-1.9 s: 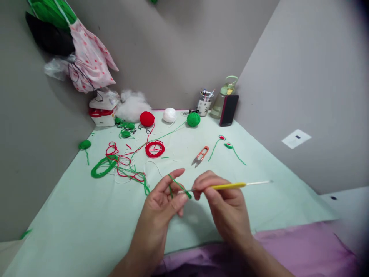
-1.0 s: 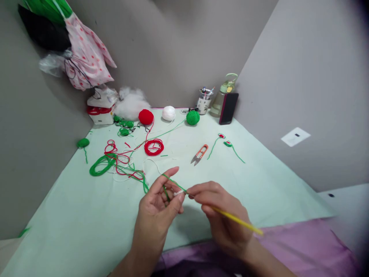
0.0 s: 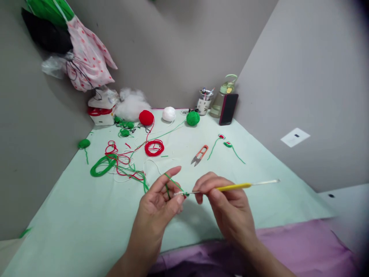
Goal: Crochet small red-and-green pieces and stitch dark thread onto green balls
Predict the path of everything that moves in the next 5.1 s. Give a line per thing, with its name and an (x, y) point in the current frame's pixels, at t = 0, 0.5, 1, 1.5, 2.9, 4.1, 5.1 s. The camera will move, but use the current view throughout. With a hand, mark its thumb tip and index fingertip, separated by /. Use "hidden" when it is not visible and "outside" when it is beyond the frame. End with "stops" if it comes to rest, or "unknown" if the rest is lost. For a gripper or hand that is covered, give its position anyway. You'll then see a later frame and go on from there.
yellow-handled crochet hook: (233, 187) (237, 193) (224, 175) (213, 245) (231, 184) (237, 188) (236, 187)
left hand: (185, 191)/(178, 170) (185, 187)/(184, 172) (189, 192)/(185, 176) (188, 192)/(179, 171) (188, 189)/(184, 180) (186, 191)/(183, 193) (189, 192)/(186, 191)
right hand: (209, 189)/(200, 192) (205, 192)/(196, 190) (209, 179)/(200, 186) (195, 211)/(182, 207) (204, 185)/(197, 184) (210, 190)/(201, 193) (210, 189)/(202, 193)

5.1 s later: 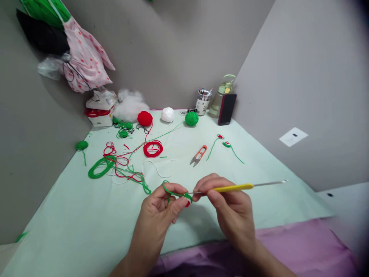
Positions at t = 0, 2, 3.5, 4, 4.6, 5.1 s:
yellow-handled crochet hook: (235, 188) (226, 174) (234, 229) (217, 241) (224, 175) (221, 256)
small red, white and green crochet piece: (187, 199) (192, 193) (187, 197) (184, 196) (188, 197) (182, 198)
left hand: (188, 193)/(185, 193) (121, 200)/(157, 208) (185, 190)/(178, 169) (185, 189)/(182, 170) (187, 192)/(183, 175) (187, 193)/(178, 171)
right hand: (208, 190)/(200, 194) (209, 175)/(203, 181) (197, 203)/(190, 196) (194, 206)/(186, 198) (208, 180)/(200, 186) (194, 211)/(180, 209)

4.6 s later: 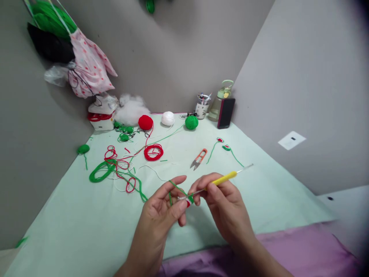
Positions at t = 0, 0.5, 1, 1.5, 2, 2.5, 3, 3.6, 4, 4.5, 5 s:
yellow-handled crochet hook: (224, 178) (222, 260) (228, 198) (225, 191) (223, 178) (247, 238) (240, 211) (238, 193) (224, 183) (219, 175) (215, 257)
small red, white and green crochet piece: (189, 201) (182, 201) (188, 200) (188, 200) (186, 202) (180, 203) (179, 200) (179, 196) (185, 199) (185, 202) (182, 202)
left hand: (188, 195)/(184, 178) (187, 196)/(179, 175) (189, 199)/(182, 177) (186, 194)/(180, 175) (185, 197)/(181, 179) (182, 199)/(173, 178) (183, 195)/(179, 175) (183, 194)/(182, 176) (184, 195)/(181, 177) (183, 195)/(182, 181) (186, 198)/(176, 176)
right hand: (208, 183)/(200, 190) (195, 214)/(181, 213) (202, 196)/(192, 200) (203, 192)/(194, 194) (210, 183)/(201, 192) (211, 219)/(193, 216) (207, 203)/(194, 201) (205, 195)/(197, 196) (204, 187)/(195, 191) (208, 179)/(200, 189) (192, 212)/(182, 209)

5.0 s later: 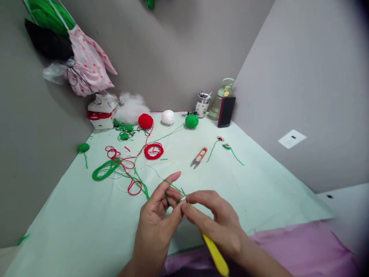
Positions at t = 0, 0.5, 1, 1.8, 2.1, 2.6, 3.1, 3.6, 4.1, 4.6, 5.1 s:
yellow-handled crochet hook: (215, 254) (224, 194) (222, 188) (215, 254) (237, 197) (237, 202) (233, 184) (232, 183) (237, 194) (233, 188) (231, 195)
small red, white and green crochet piece: (182, 200) (188, 200) (190, 199) (181, 199) (180, 194) (179, 195) (184, 198) (183, 198) (185, 199) (186, 199) (189, 200)
loosely coiled green yarn: (106, 170) (106, 170) (108, 171) (109, 171) (113, 172) stops
tangled red yarn strand: (127, 164) (127, 164) (131, 165) (131, 166) (134, 166) stops
left hand: (186, 196)/(176, 174) (188, 196)/(183, 177) (188, 193)/(182, 176) (184, 195)/(174, 173) (183, 192)/(179, 173) (182, 191)/(181, 175) (184, 191)/(181, 179) (184, 190)/(182, 190) (185, 193)/(182, 193) (187, 193)/(183, 187) (191, 194)/(173, 166)
right hand: (192, 210)/(182, 207) (198, 194)/(189, 196) (202, 189)/(194, 191) (189, 214)/(176, 209) (207, 194)/(197, 193) (204, 198)/(196, 194) (211, 185)/(202, 188) (211, 186)/(202, 189) (208, 192)/(197, 195) (210, 189)/(200, 192) (206, 194)/(197, 196)

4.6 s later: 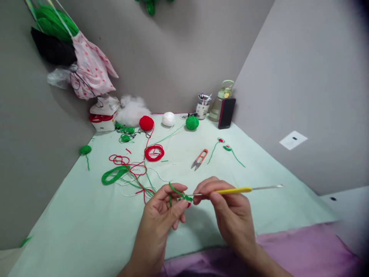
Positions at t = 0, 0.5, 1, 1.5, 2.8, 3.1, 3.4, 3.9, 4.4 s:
yellow-handled crochet hook: (234, 191) (231, 198) (238, 199) (224, 186) (229, 207) (233, 186) (226, 191) (236, 197) (229, 186)
left hand: (187, 196)/(184, 189) (191, 196)/(174, 168) (189, 193)/(171, 168) (192, 198)/(169, 166) (188, 195)/(176, 170) (186, 194)/(182, 176) (186, 195)/(181, 177) (187, 197)/(181, 179) (187, 194)/(181, 175)
right hand: (210, 191)/(200, 194) (207, 196)/(198, 198) (210, 195)/(199, 195) (207, 189)/(197, 194) (198, 203)/(186, 202) (207, 191)/(198, 193) (203, 192)/(194, 195) (209, 197)/(195, 201) (206, 191)/(196, 193)

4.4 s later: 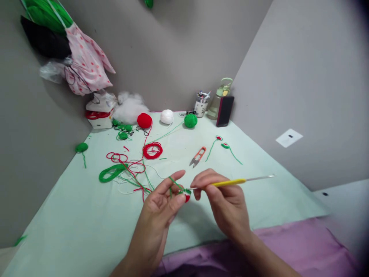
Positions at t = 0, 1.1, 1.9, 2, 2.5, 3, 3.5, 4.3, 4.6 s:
yellow-handled crochet hook: (228, 182) (223, 173) (237, 199) (230, 184) (234, 193) (217, 183) (236, 189) (222, 206) (211, 234)
small red, white and green crochet piece: (186, 195) (186, 197) (179, 195) (185, 198) (177, 195) (182, 195) (179, 195) (182, 204) (182, 200)
loosely coiled green yarn: (112, 173) (114, 175) (116, 177) (116, 177) (116, 177) (116, 177) (117, 177) (120, 188) (121, 188)
right hand: (205, 187)/(195, 189) (208, 180)/(198, 186) (207, 195)/(195, 196) (207, 188)/(196, 192) (202, 191)/(193, 191) (196, 186)/(188, 187) (205, 189)/(195, 190) (198, 193)/(189, 190) (193, 198)/(183, 193)

